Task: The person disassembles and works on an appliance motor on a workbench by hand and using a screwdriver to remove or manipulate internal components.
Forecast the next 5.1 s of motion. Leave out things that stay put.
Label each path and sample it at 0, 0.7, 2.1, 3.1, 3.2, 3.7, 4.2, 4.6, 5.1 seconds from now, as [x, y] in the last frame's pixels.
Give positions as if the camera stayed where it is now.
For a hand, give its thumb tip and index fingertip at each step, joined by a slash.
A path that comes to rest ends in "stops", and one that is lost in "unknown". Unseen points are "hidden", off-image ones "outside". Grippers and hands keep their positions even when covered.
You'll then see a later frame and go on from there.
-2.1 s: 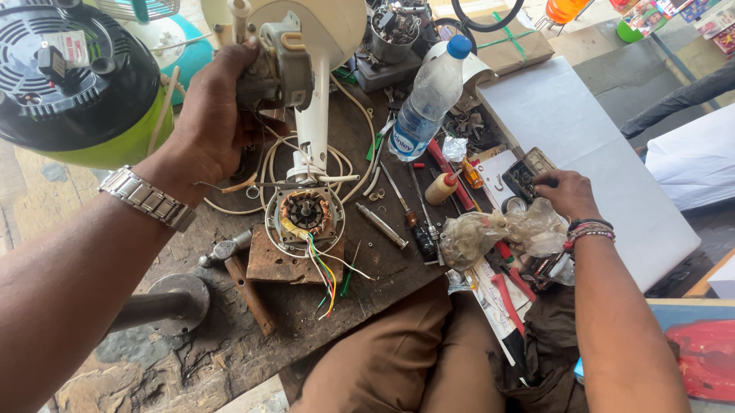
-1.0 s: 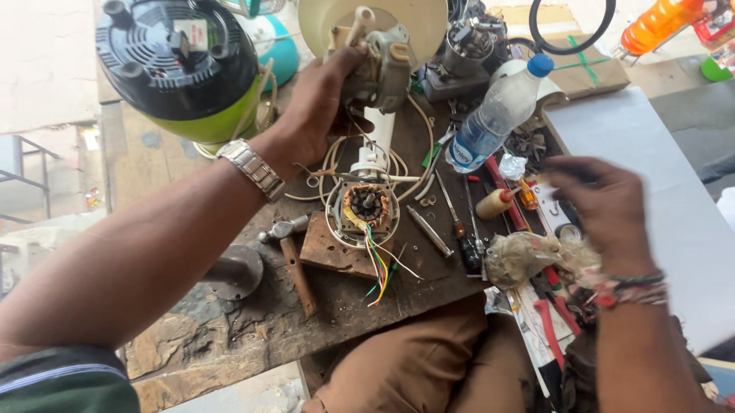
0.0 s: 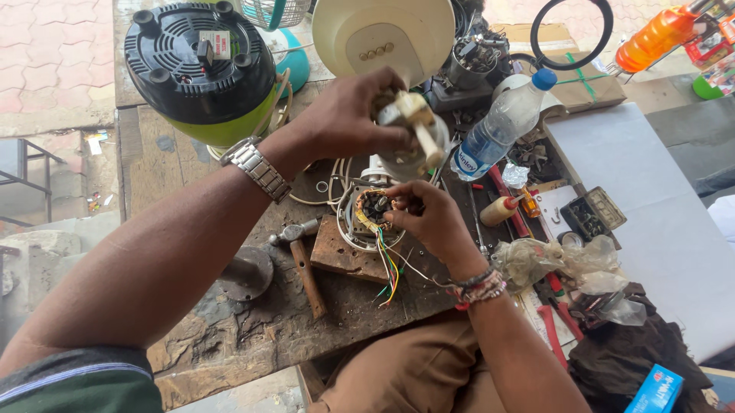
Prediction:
motor end cover with cream gearbox: [410, 132] [411, 145] [403, 149] [400, 143] [398, 144] [389, 184] [389, 183] [386, 200] [383, 206]
bunch of coloured motor wires: [389, 265] [389, 265] [385, 259] [379, 253] stops
left hand: [405, 141]/[400, 95] [406, 163]/[405, 111] [398, 171]/[399, 115] [400, 164]/[385, 114] [399, 163]/[384, 114] [390, 205]/[390, 157] [387, 202]/[392, 156] [388, 217]/[391, 167] [387, 227]/[384, 180]
right hand: [386, 217]/[389, 198] [382, 211]/[388, 195] [378, 269]/[387, 253] [375, 276]/[371, 256] stops

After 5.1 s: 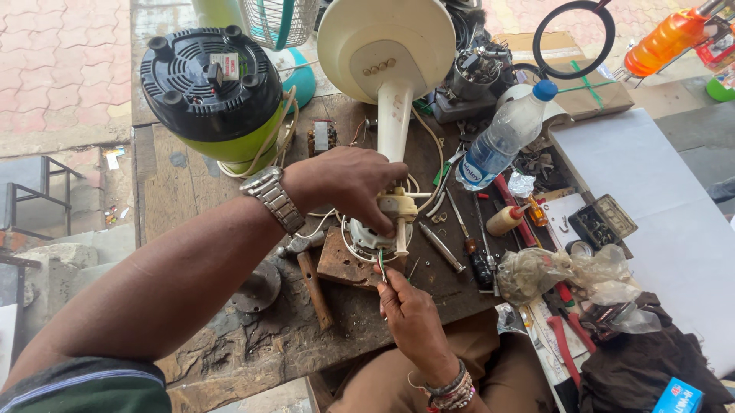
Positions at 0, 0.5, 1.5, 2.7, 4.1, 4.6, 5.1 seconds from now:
small green-handled screwdriver: hidden [399, 298] hidden [459, 289] [477, 243] [437, 218] [425, 214]
bunch of coloured motor wires: [381, 265] [389, 260] [381, 259] [402, 277] stops
left hand: [388, 235]/[385, 189] [374, 231]/[394, 186] [375, 234]/[391, 193] [377, 231]/[383, 187] [380, 234]/[405, 188] [376, 232]/[400, 196] [375, 233]/[401, 194]
right hand: [378, 287]/[375, 265] [399, 276]/[392, 265] [381, 270]/[377, 259] [475, 283]/[464, 285] [469, 241]/[470, 235] [442, 212]/[438, 210] [427, 204]/[424, 207]

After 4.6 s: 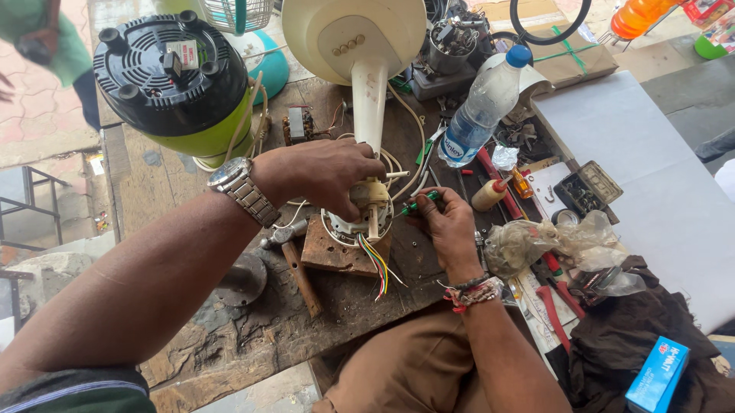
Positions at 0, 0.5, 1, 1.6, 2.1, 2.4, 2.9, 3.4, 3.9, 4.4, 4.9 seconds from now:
left hand: [352, 221]/[376, 183] [352, 222]/[377, 182] [351, 223]/[376, 181] [350, 222]/[374, 184] [350, 222]/[375, 184] [352, 222]/[375, 184] [352, 223]/[377, 184] [352, 223]/[378, 184] [366, 219]/[369, 187] [368, 218]/[368, 188] [356, 226]/[374, 181]
right hand: [422, 196]/[419, 195] [407, 190]/[406, 193] [413, 192]/[411, 194] [412, 193]/[410, 186] [412, 192]/[407, 186] [416, 193]/[409, 190] [417, 197]/[411, 195] stops

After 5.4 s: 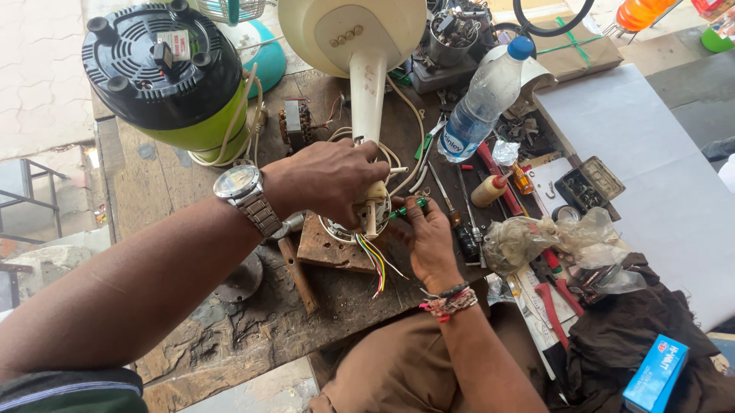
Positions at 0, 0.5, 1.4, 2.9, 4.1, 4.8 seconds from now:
bunch of coloured motor wires: [376, 260] [376, 260] [376, 260] [376, 260] [370, 249] [353, 258]
left hand: [354, 229]/[375, 178] [351, 221]/[371, 169] [359, 241]/[330, 155] [366, 233]/[337, 149] [371, 253]/[375, 251] [394, 251]/[390, 233]

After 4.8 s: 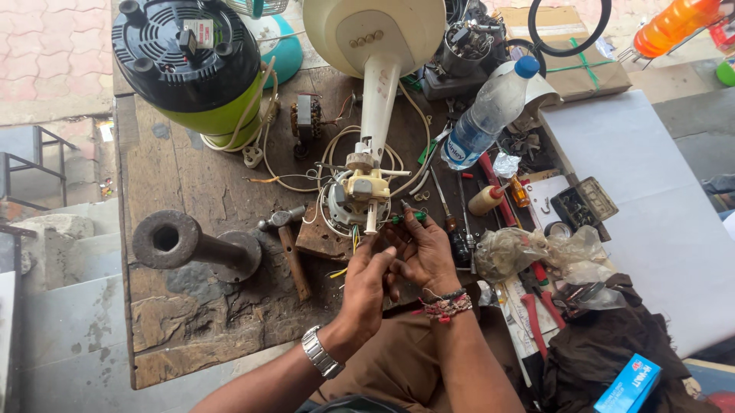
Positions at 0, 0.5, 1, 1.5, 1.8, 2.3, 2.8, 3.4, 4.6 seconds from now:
small green-handled screwdriver: [405, 218] [408, 217] [410, 229] [422, 230] [416, 209] [408, 205] stops
left hand: [391, 250]/[389, 233] [395, 266]/[385, 228] [396, 270]/[374, 229] [383, 271]/[362, 235] [384, 270]/[360, 234] [380, 270]/[358, 235] stops
right hand: [414, 215]/[406, 212] [413, 215]/[407, 210] [411, 229]/[413, 222] [417, 231]/[424, 219] [411, 208]/[416, 192] [406, 204]/[408, 190] stops

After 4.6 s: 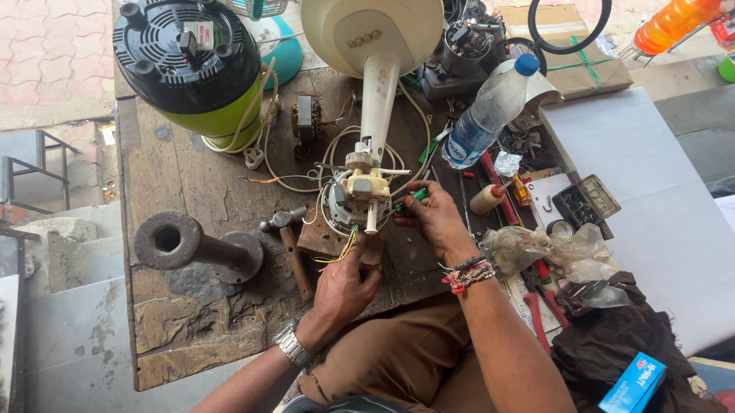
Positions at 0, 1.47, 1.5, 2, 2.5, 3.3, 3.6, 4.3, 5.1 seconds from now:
motor end cover with cream gearbox: [359, 193] [372, 184] [372, 184] [370, 183] [368, 183] [369, 182] [370, 182] [360, 191] [358, 193]
small green-handled screwdriver: [408, 200] [408, 205] [408, 205] [415, 214] [406, 250] [402, 255] stops
bunch of coloured motor wires: [346, 249] [346, 249] [346, 249] [346, 249] [346, 249] [346, 249] [346, 249] [354, 234] hidden
left hand: [377, 270]/[360, 231] [377, 215]/[385, 172] [377, 215]/[386, 172] [376, 217]/[385, 174] [374, 215]/[385, 175] [374, 214]/[385, 175] [374, 217]/[386, 175] [377, 238]/[302, 183] [383, 229]/[329, 185]
right hand: [406, 197]/[406, 187] [411, 200]/[408, 193] [411, 200]/[408, 193] [415, 211]/[415, 204] [404, 253]/[411, 246] [399, 252]/[406, 252] [395, 255]/[404, 255] [396, 255]/[397, 251] [401, 259]/[401, 248]

